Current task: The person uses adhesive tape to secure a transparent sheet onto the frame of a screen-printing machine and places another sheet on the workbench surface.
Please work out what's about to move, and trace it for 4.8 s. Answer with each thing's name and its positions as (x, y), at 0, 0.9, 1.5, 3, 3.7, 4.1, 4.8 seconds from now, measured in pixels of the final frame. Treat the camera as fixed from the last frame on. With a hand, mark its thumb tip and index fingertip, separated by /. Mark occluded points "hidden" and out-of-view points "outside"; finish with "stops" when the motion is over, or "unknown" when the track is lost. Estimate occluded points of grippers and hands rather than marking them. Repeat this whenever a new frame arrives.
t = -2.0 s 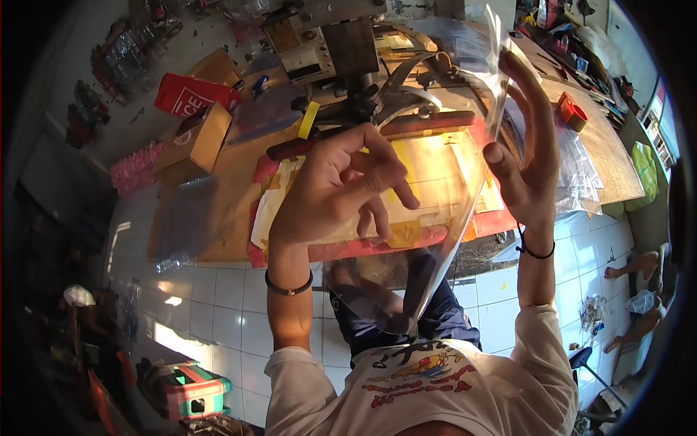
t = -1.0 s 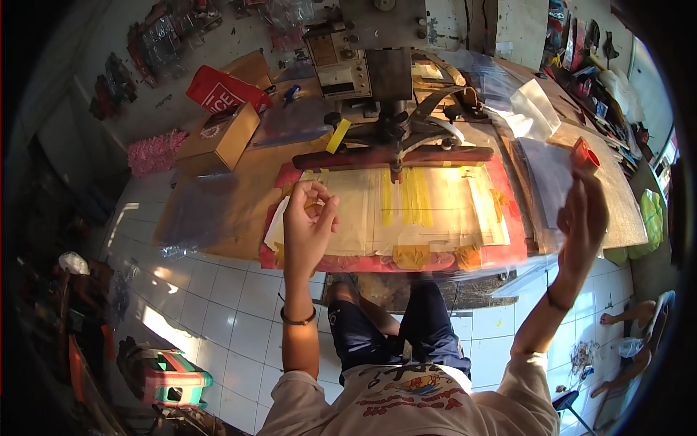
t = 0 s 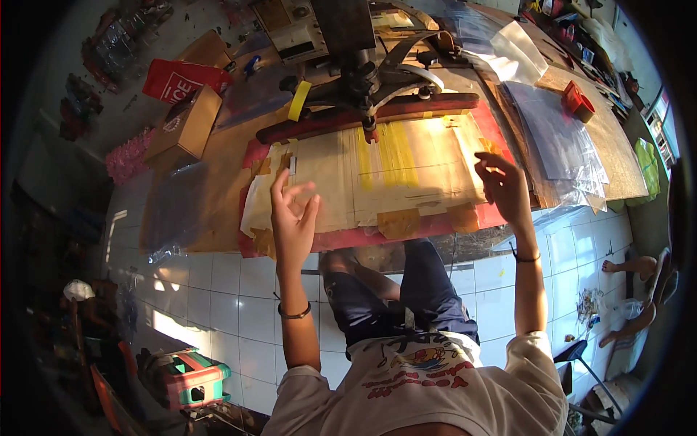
transparent plastic sheet: (397, 205) (393, 202) (395, 215) (380, 184) (384, 177) (383, 170) (380, 173)
left hand: (316, 194)/(295, 171) (360, 186)/(336, 151) (348, 208)/(327, 171) (344, 167)/(319, 142) (345, 157)/(318, 128) unknown
right hand: (477, 170)/(474, 162) (456, 137)/(455, 126) (472, 161)/(470, 147) (444, 140)/(442, 131) (428, 143)/(427, 121) (431, 147)/(425, 122) (416, 146)/(419, 121)

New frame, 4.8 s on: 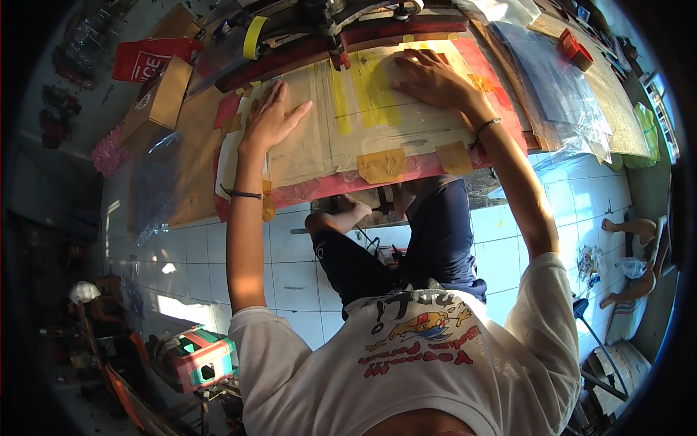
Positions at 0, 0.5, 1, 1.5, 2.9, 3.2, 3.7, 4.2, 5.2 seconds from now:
transparent plastic sheet: (357, 118) (359, 119) (365, 120) (362, 115) (351, 133) (354, 135) (351, 133) (351, 133) (360, 129)
left hand: (306, 105)/(278, 81) (308, 109)/(280, 86) (309, 108)/(280, 85) (307, 105)/(286, 88) (279, 182)/(264, 157) (280, 194)/(276, 184) (282, 193)/(275, 182) (284, 201)/(278, 186) (296, 213)/(281, 194)
right hand: (395, 85)/(396, 60) (405, 80)/(407, 58) (421, 65)/(426, 51) (408, 73)/(410, 58) (443, 135)/(436, 123) (445, 136)/(441, 130) (444, 156)/(436, 136) (445, 177)/(436, 149) (430, 177)/(441, 157)

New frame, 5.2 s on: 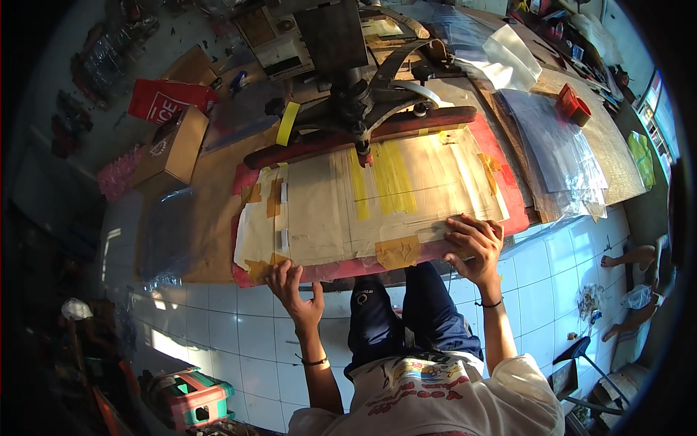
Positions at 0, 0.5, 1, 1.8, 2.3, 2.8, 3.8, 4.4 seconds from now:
left hand: (312, 283)/(299, 266) (316, 279)/(300, 264) (315, 275)/(300, 261) (314, 276)/(300, 263) (314, 278)/(300, 262) (317, 223)/(305, 203) (318, 211)/(307, 184) (316, 210)/(306, 184)
right hand: (440, 255)/(451, 236) (437, 256)/(449, 237) (437, 252)/(449, 235) (438, 252)/(450, 235) (439, 252)/(450, 235) (435, 191)/(431, 168) (425, 195)/(419, 168) unknown

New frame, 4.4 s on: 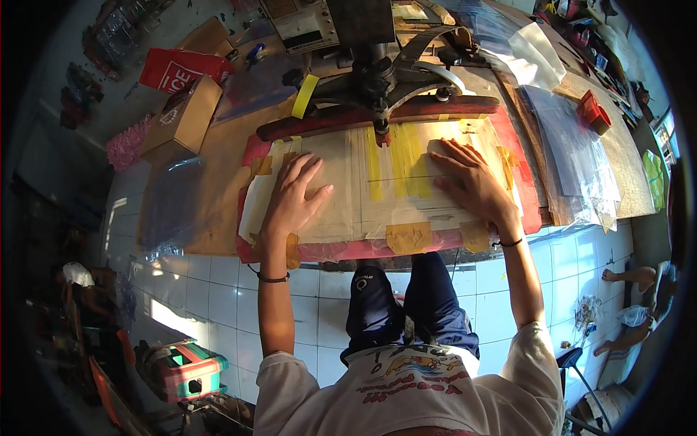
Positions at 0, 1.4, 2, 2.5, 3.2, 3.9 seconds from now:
transparent plastic sheet: (386, 194) (387, 192) (387, 186) (384, 191) (397, 211) (394, 212)
left hand: (327, 187)/(318, 160) (328, 187)/(320, 161) (322, 183)/(318, 159) (322, 184)/(311, 153) (368, 200)/(363, 180) (359, 210)/(337, 173)

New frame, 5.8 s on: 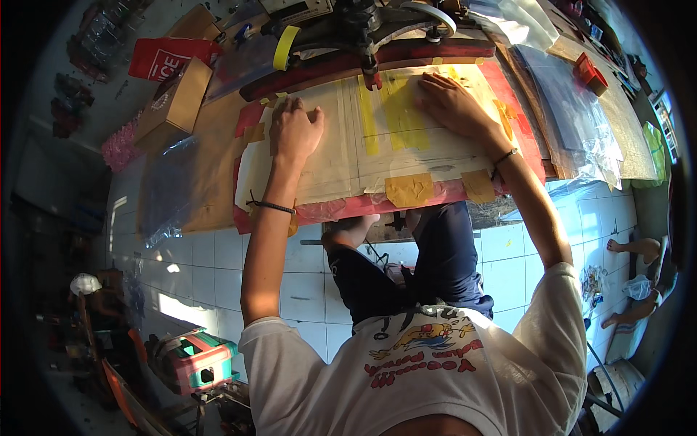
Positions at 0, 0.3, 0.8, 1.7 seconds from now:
left hand: (317, 108)/(297, 98) (313, 111)/(297, 100) (313, 128)/(294, 107) (306, 129)/(295, 120)

